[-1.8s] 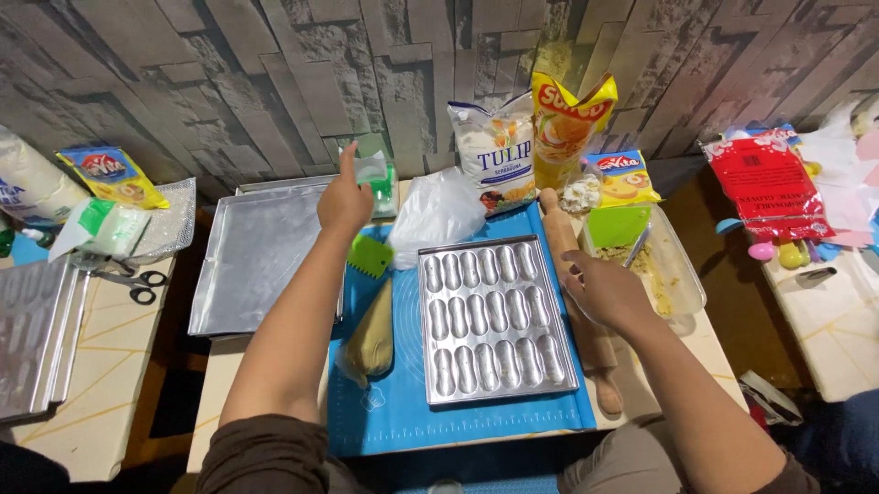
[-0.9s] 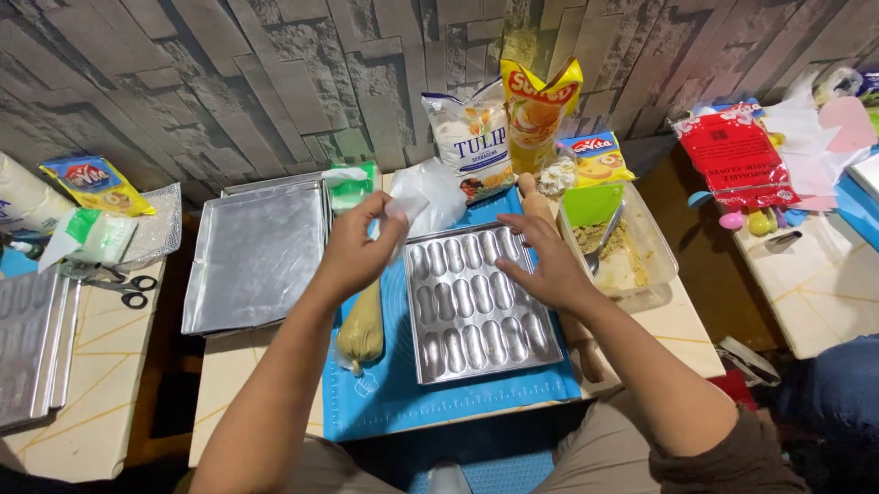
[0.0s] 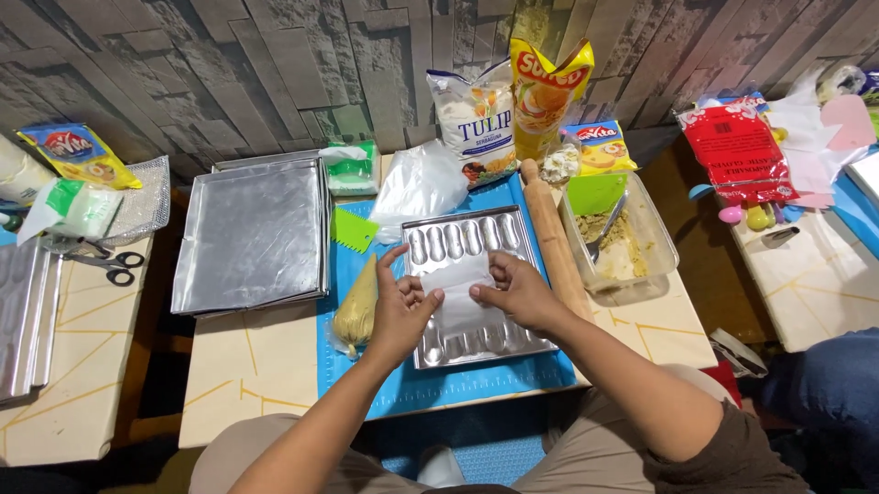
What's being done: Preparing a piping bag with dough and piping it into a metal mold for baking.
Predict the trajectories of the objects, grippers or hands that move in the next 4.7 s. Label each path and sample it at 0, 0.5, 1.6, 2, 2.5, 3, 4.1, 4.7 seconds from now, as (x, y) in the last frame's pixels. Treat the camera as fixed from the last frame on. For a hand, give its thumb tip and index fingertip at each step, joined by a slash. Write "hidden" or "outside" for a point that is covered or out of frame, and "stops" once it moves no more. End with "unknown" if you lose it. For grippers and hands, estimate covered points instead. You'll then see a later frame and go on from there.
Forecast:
white paper tissue: (457, 291) (458, 281) (461, 299) (473, 299) (466, 311) (446, 317) (407, 233) (408, 253)
left hand: (437, 291)/(399, 245) (448, 295)/(442, 273) (445, 301)/(440, 281) (434, 315)/(461, 307) (451, 322)/(466, 315) (433, 316)/(431, 307) (429, 369)/(400, 308) (433, 365)/(402, 308)
right hand: (471, 293)/(472, 267) (471, 296)/(468, 269) (476, 296)/(473, 287) (493, 266)/(470, 257) (474, 307)/(469, 294) (462, 321)/(447, 310) (412, 237)/(405, 233) (412, 256)/(412, 259)

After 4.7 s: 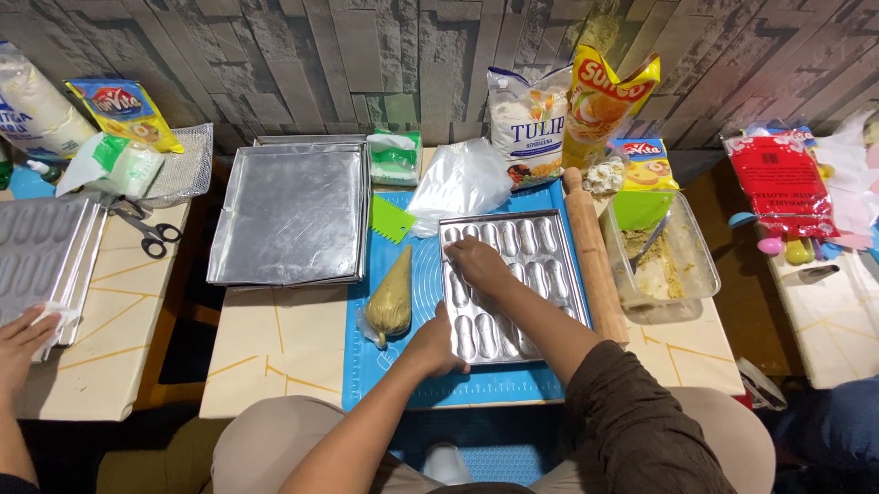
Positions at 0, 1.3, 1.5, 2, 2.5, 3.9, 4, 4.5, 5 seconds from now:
white paper tissue: (448, 251) (457, 283) (459, 293) (461, 311) (463, 322) (494, 293) (518, 249) (550, 202) (548, 206)
left hand: (467, 366)/(440, 305) (470, 365)/(442, 307) (471, 365)/(443, 308) (471, 365)/(444, 307) (469, 360)/(443, 300) (445, 310)/(446, 317) (448, 312)/(441, 323) (605, 408)/(599, 366) (649, 427)/(671, 395)
right hand: (453, 254)/(451, 257) (461, 290)/(460, 291) (464, 301)/(462, 302) (474, 315)/(467, 317) (475, 338)/(467, 331) (517, 305)/(490, 298) (521, 258)/(509, 246) (556, 210)/(556, 197) (552, 214)/(550, 201)

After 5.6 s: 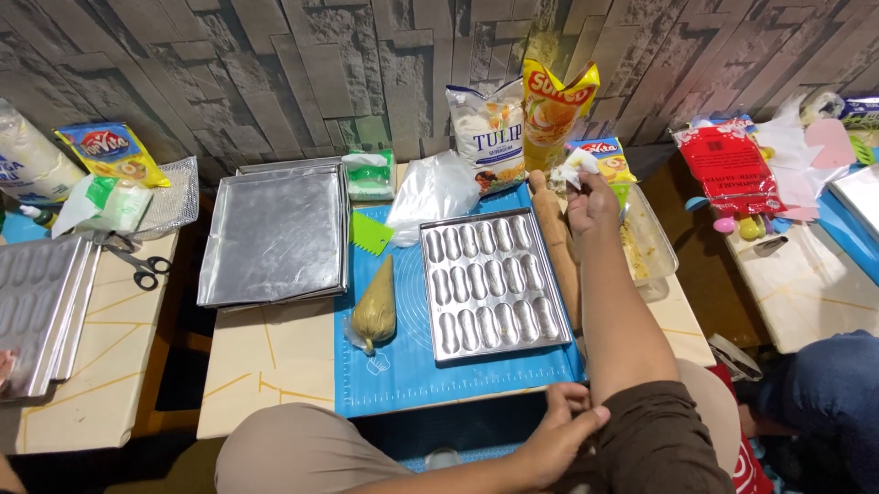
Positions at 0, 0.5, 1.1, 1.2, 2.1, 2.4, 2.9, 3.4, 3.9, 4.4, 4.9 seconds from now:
white paper tissue: (574, 169) (535, 213) (459, 275) (458, 277) (472, 242) (444, 230) (445, 232) (446, 257) (449, 262) (453, 277) (456, 299)
left hand: (598, 410)/(585, 397) (437, 309)/(436, 288) (452, 283)/(445, 270) (449, 284)/(444, 272) (436, 302)/(425, 274) (424, 302)/(416, 288) (423, 298)/(424, 288) stops
right hand: (584, 176)/(584, 167) (544, 218)/(541, 201) (465, 280)/(464, 260) (464, 282)/(462, 261) (479, 247)/(475, 246) (450, 233)/(445, 231) (448, 237)/(445, 239) (453, 255)/(446, 258) (454, 263)/(450, 267) (458, 280)/(454, 282) (460, 302)/(459, 302)

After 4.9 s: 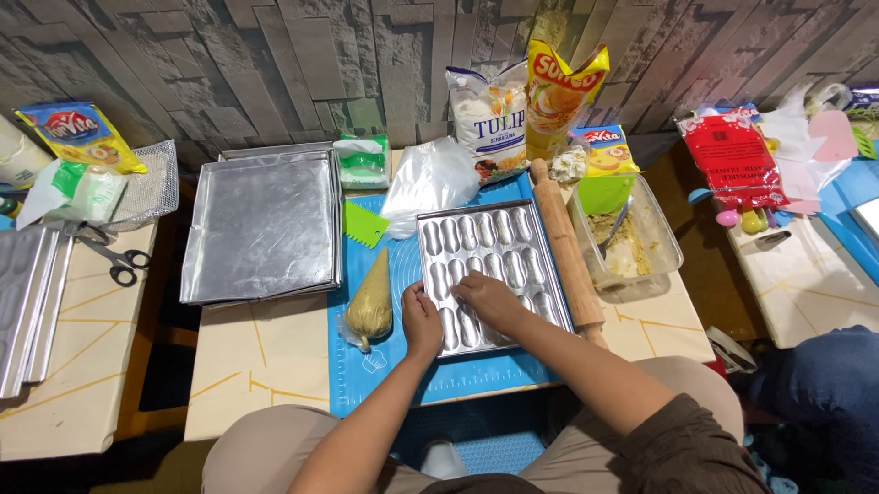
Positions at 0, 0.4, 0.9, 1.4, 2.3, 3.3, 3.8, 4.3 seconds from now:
white paper tissue: (455, 292) (457, 298) (457, 318) (463, 342) (475, 336) (512, 250) (495, 220) (468, 211)
right hand: (459, 295)/(458, 295) (463, 298)/(460, 302) (463, 327)/(461, 324) (469, 343)/(468, 342) (480, 335)/(489, 350) (516, 250)/(513, 239) (494, 221)/(485, 213) (471, 216)/(467, 214)

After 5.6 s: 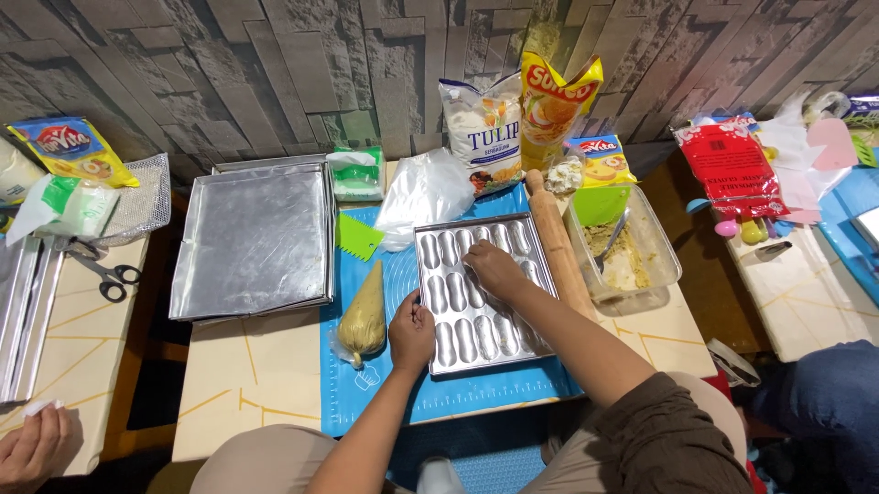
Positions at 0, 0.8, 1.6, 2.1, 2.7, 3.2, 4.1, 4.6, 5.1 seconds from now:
white paper tissue: (466, 261) (469, 278) (476, 305) (476, 317) (480, 340) (483, 360) (502, 305) (503, 267) (507, 267)
right hand: (472, 260)/(471, 266) (474, 281)/(472, 284) (479, 308)/(479, 310) (481, 321)/(482, 323) (488, 343)/(483, 345) (487, 363)/(492, 368) (519, 309)/(500, 307) (509, 270)/(503, 250) (516, 273)/(510, 258)

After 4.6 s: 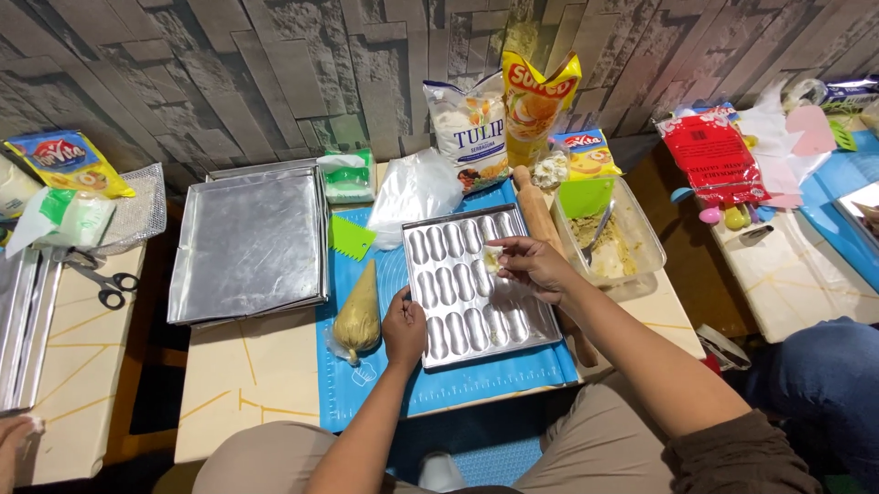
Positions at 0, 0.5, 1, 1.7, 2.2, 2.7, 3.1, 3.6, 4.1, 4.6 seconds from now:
white paper tissue: (493, 259) (498, 259) (504, 255) (507, 250) (496, 258) (494, 248) (475, 214) (463, 219) (472, 242) (470, 216)
right hand: (500, 262)/(493, 243) (506, 265)/(500, 251) (498, 266)/(500, 245) (498, 246)/(510, 250) (493, 259)/(494, 253) (494, 257)/(491, 248) (472, 216)/(475, 215) (465, 228)/(463, 223) (473, 252)/(470, 247) (476, 221)/(466, 215)

